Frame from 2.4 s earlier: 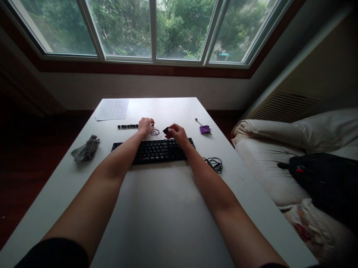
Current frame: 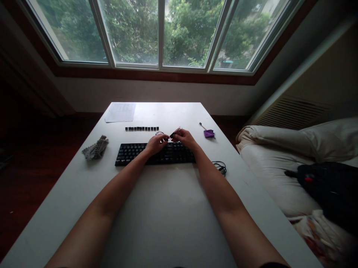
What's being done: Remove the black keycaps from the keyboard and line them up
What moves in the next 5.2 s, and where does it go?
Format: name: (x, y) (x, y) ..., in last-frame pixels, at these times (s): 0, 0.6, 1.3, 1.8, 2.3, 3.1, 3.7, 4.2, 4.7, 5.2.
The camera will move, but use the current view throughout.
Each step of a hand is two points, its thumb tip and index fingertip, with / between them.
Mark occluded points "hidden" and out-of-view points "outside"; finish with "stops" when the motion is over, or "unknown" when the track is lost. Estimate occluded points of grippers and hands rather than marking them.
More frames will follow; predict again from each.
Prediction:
wire keycap puller: (173, 135) (173, 134) (178, 132) (179, 130) (178, 131) (181, 129) (176, 133) (173, 132) (169, 133) (168, 136)
black keycap: (167, 139) (165, 139) (160, 129) (163, 127) (160, 127) stops
left hand: (166, 142)/(170, 139) (165, 139)/(169, 137) (160, 131)/(162, 128) (164, 128)/(165, 127) (162, 128)/(163, 127) (165, 129)/(166, 128) (174, 147)/(173, 143) (168, 148)/(168, 143) stops
right hand: (173, 136)/(175, 135) (174, 134)/(176, 133) (179, 131)/(181, 131) (180, 129)/(182, 130) (179, 130)/(181, 131) (181, 130)/(180, 128) (177, 134)/(176, 132) (174, 134)/(173, 132) (170, 134)/(169, 132) (170, 138)/(168, 135)

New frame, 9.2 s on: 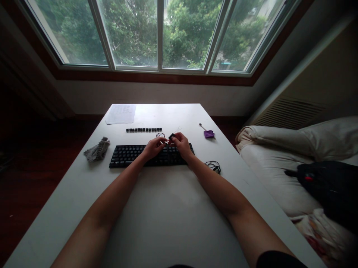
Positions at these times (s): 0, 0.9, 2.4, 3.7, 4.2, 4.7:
wire keycap puller: (171, 137) (170, 137) (168, 140) (161, 126) (163, 124) (170, 134)
black keycap: (166, 143) (164, 142) (164, 142) (160, 129) stops
left hand: (165, 145)/(167, 141) (164, 143)/(166, 140) (164, 144)/(163, 143) (160, 158)/(162, 151) (158, 157)/(161, 151) (159, 156)/(161, 150)
right hand: (172, 137)/(174, 137) (171, 139)/(173, 138) (168, 143)/(167, 140) (163, 129)/(161, 127) (163, 126)/(162, 126) (167, 134)/(166, 133)

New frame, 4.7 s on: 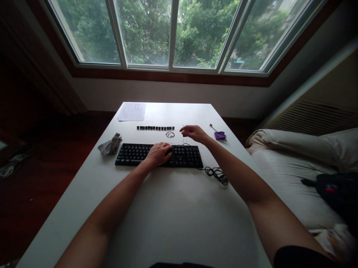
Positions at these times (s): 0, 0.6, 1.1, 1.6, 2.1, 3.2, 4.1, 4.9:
wire keycap puller: (184, 133) (180, 137) (180, 136) (182, 139) (186, 138) (179, 144) (184, 140) (184, 140)
black keycap: hidden hidden hidden hidden (179, 143) (174, 149) stops
left hand: (172, 154)/(174, 149) (176, 165)/(176, 148) (176, 163)/(175, 147) (176, 163)/(175, 147) (176, 163)/(175, 147) (171, 155)/(172, 152) (170, 155)/(172, 152) (171, 152)/(173, 151)
right hand: (182, 133)/(180, 132) (178, 136)/(179, 136) (177, 136)/(179, 136) (181, 140)/(181, 141) (187, 137)/(187, 137) (177, 144)/(178, 145) (185, 139)/(185, 141) (184, 142)/(181, 143)

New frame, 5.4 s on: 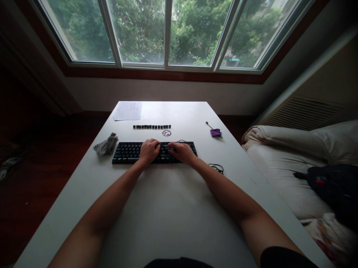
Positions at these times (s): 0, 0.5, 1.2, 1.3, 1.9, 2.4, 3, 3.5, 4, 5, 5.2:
wire keycap puller: (173, 147) (173, 144) (175, 124) (174, 124) (173, 123) (180, 126) (181, 133) (179, 134) (179, 135) (181, 136) (175, 138)
black keycap: (169, 148) (170, 145) (173, 127) stops
left hand: (160, 145)/(161, 145) (164, 150)/(163, 145) (165, 162)/(166, 144) stops
right hand: (170, 151)/(168, 147) (171, 145)/(170, 141) (174, 128)/(174, 126) (174, 127)/(174, 126) (173, 126)/(173, 124) (178, 126)/(177, 129) (179, 131)/(180, 132) (175, 133)/(176, 133) (175, 134)/(177, 134) (182, 134)/(182, 134) (176, 137)/(176, 137)

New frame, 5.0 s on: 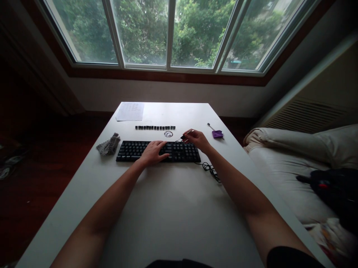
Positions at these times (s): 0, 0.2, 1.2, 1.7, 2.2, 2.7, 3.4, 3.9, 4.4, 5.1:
wire keycap puller: (184, 137) (179, 139) (174, 141) (179, 141) (172, 145) (174, 132) (177, 124) (179, 125) (181, 131) (155, 136)
black wired keyboard: (158, 151) (158, 151) (158, 151) (158, 151) (158, 151) (158, 151) (158, 151) (159, 150) (171, 154) (175, 154)
black keycap: (177, 141) (172, 144) (168, 146) (168, 148) (169, 145) (172, 133) (177, 127) stops
left hand: (168, 155)/(168, 143) (168, 150)/(169, 142) (165, 149)/(168, 145) (168, 152)/(168, 146) (161, 150)/(162, 145) (160, 150)/(161, 144) (162, 152)/(162, 143) (163, 152)/(164, 143) (176, 157)/(176, 146) (149, 164)/(151, 152)
right hand: (185, 136)/(184, 135) (180, 138)/(179, 138) (173, 143)/(172, 143) (180, 138)/(179, 139) (170, 149)/(168, 146) (174, 136)/(173, 133) (177, 128)/(178, 126) (178, 128)/(178, 125) (179, 132)/(178, 134) (155, 134)/(155, 134)

